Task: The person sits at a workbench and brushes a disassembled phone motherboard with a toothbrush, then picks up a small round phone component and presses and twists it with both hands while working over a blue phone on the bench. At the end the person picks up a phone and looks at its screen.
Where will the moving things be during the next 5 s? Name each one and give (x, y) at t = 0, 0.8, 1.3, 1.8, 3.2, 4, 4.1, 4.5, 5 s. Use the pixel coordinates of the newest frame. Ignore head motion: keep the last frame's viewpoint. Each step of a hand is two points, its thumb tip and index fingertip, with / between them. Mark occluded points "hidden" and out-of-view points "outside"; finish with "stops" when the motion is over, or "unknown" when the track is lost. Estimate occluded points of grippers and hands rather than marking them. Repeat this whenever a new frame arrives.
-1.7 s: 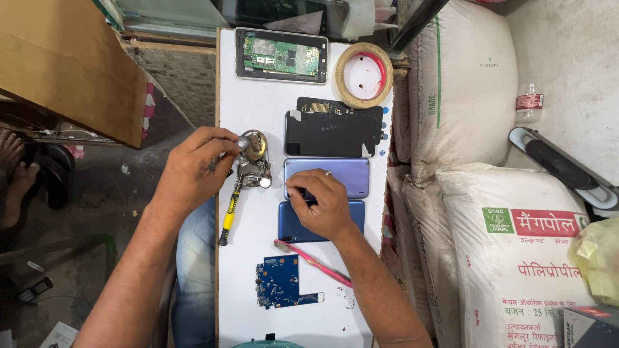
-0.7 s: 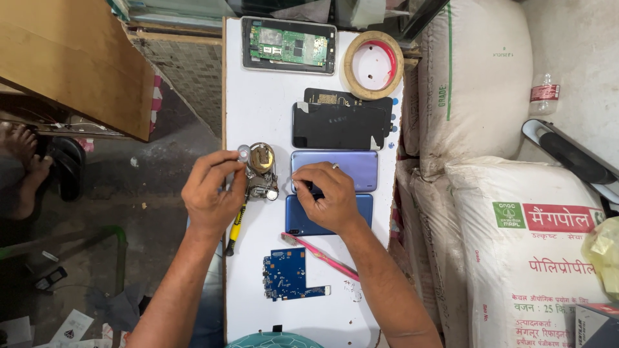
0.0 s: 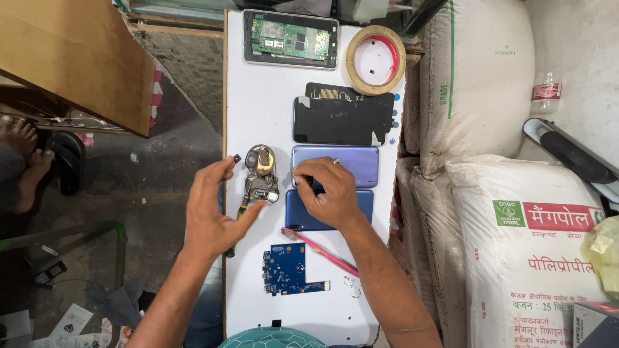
round speaker magnet with clinging metal parts: (261, 174) (251, 141) (249, 130) (250, 132) (248, 131) (250, 131) (250, 132) (252, 134) (252, 142)
yellow and black screwdriver: (241, 212) (239, 203) (243, 188) (241, 188) (239, 192) (241, 191) (241, 192) (237, 190) (235, 190)
small round silver phone component: (272, 196) (271, 156) (272, 144) (272, 148) (265, 144) (264, 148) (265, 149) (271, 152) hidden
small round gray metal disc: (251, 159) (237, 128) hidden hidden hidden hidden hidden hidden (237, 128)
left hand: (261, 200)/(232, 160) (274, 166)/(232, 125) (277, 153)/(233, 116) (273, 161)/(232, 119) (270, 154)/(234, 113) (270, 155)/(236, 114) (271, 156)/(236, 116) (269, 168)/(233, 125) (249, 189)/(225, 161)
right hand: (297, 176)/(297, 173) (297, 175)/(297, 172) (297, 177)/(298, 173) (302, 175)/(303, 170) (263, 139)/(264, 130) (265, 143)/(267, 137) (266, 141)/(268, 135) (282, 145)/(275, 137) (266, 189)/(263, 174)

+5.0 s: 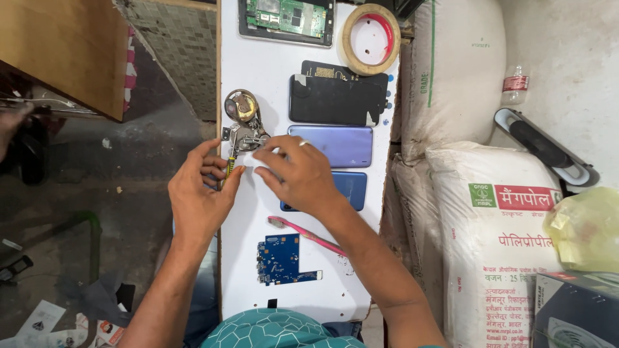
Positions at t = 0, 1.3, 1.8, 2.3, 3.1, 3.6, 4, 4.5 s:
round speaker magnet with clinging metal parts: (246, 121) (243, 126) (248, 112) (251, 104) (254, 103) (254, 100) (255, 100) (250, 133)
yellow and black screwdriver: (229, 170) (231, 170) (233, 158) (233, 149) (233, 148) (234, 148) (237, 149) (233, 188)
small round silver phone component: hidden hidden hidden (270, 123) (277, 122) (278, 120) (277, 123) (265, 197)
small round gray metal disc: (231, 106) (230, 114) (236, 99) (239, 90) (241, 90) (242, 86) (243, 85) (243, 124)
left hand: (243, 169)/(218, 140) (252, 159)/(234, 142) (254, 146)/(236, 127) (252, 138)/(236, 119) (252, 139)/(236, 120) (253, 135)/(238, 115) (255, 140)/(236, 113) (264, 203)/(260, 182)
right hand: (261, 169)/(259, 153) (260, 152)/(260, 143) (261, 134)/(259, 123) (269, 131)/(270, 115) (284, 124)/(277, 109) (280, 132)/(279, 109) (275, 134)/(279, 112) (269, 205)/(268, 188)

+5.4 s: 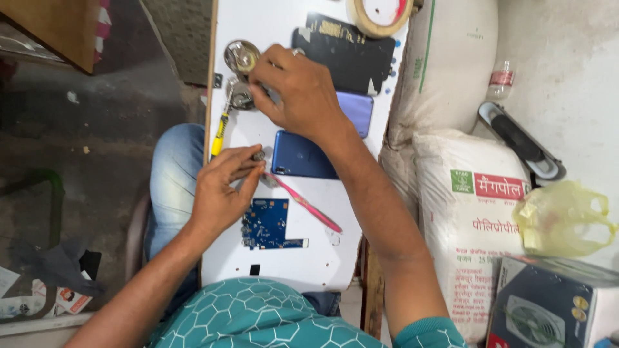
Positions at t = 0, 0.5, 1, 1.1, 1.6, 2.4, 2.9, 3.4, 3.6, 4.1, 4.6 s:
small round silver phone component: (258, 155) (259, 157) (263, 162) (268, 155) (297, 133) (300, 136) stops
left hand: (260, 171)/(261, 148) (261, 171)/(262, 148) (264, 173)/(265, 151) (270, 166)/(270, 144) (297, 141)/(300, 120) (300, 144)/(301, 123) (299, 145)/(301, 125) (304, 148)/(302, 127) (303, 149)/(302, 126) (297, 143)/(298, 131) (298, 146)/(298, 136)
right hand: (253, 90)/(256, 84) (243, 96)/(243, 85) (328, 127)/(324, 120) (330, 138)/(329, 129) (318, 130)/(319, 125) (309, 137)/(310, 133) (308, 139)/(309, 134) (313, 142)/(315, 135) (312, 143)/(314, 138) (313, 140)/(314, 136) (308, 144)/(309, 139)

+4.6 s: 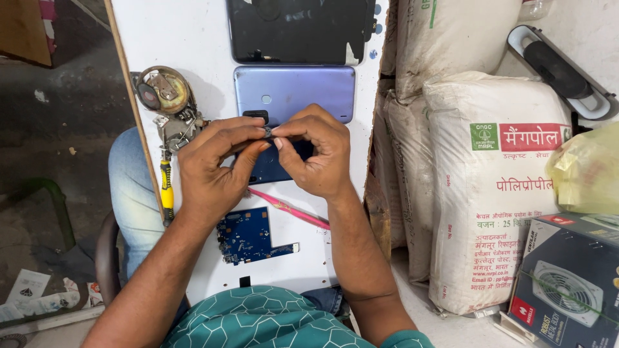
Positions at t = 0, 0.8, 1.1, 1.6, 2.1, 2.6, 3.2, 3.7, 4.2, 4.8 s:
small round silver phone component: (268, 132) (262, 142) (262, 139) (264, 137) (264, 137) (269, 135) (267, 130) (277, 128) (275, 126) (282, 126)
left hand: (264, 143)/(261, 131) (264, 152)/(260, 131) (262, 149)/(260, 123) (261, 146)/(256, 118) (262, 145)/(257, 120) (263, 145)/(263, 124) (265, 140)/(264, 128) (274, 136)/(272, 124) (267, 134)/(267, 134) (269, 139)/(270, 139)
right hand: (277, 138)/(277, 133) (276, 143)/(276, 136) (275, 138)/(275, 133) (277, 134)/(277, 129) (276, 135)/(277, 130) (273, 137)/(275, 135) (278, 136)/(279, 131) (284, 129)/(285, 123) (286, 126)/(285, 123) (292, 124)/(291, 123)

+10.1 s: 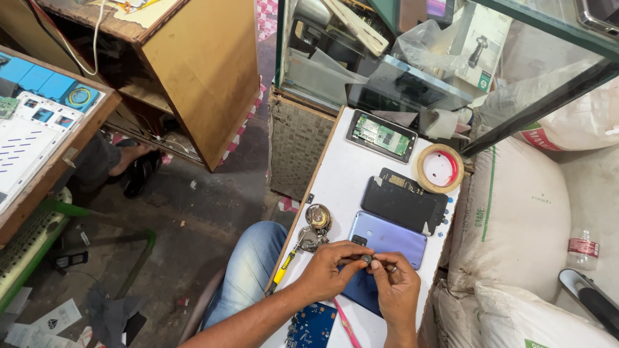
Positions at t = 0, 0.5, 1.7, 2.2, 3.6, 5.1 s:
left hand: (364, 264)/(372, 253) (365, 263)/(372, 252) (353, 265)/(363, 249) (351, 265)/(358, 253) (348, 272)/(356, 269) (354, 269)/(362, 254)
right hand: (373, 262)/(373, 256) (377, 260)/(376, 254) (361, 265)/(367, 254) (360, 267)/(367, 257) stops

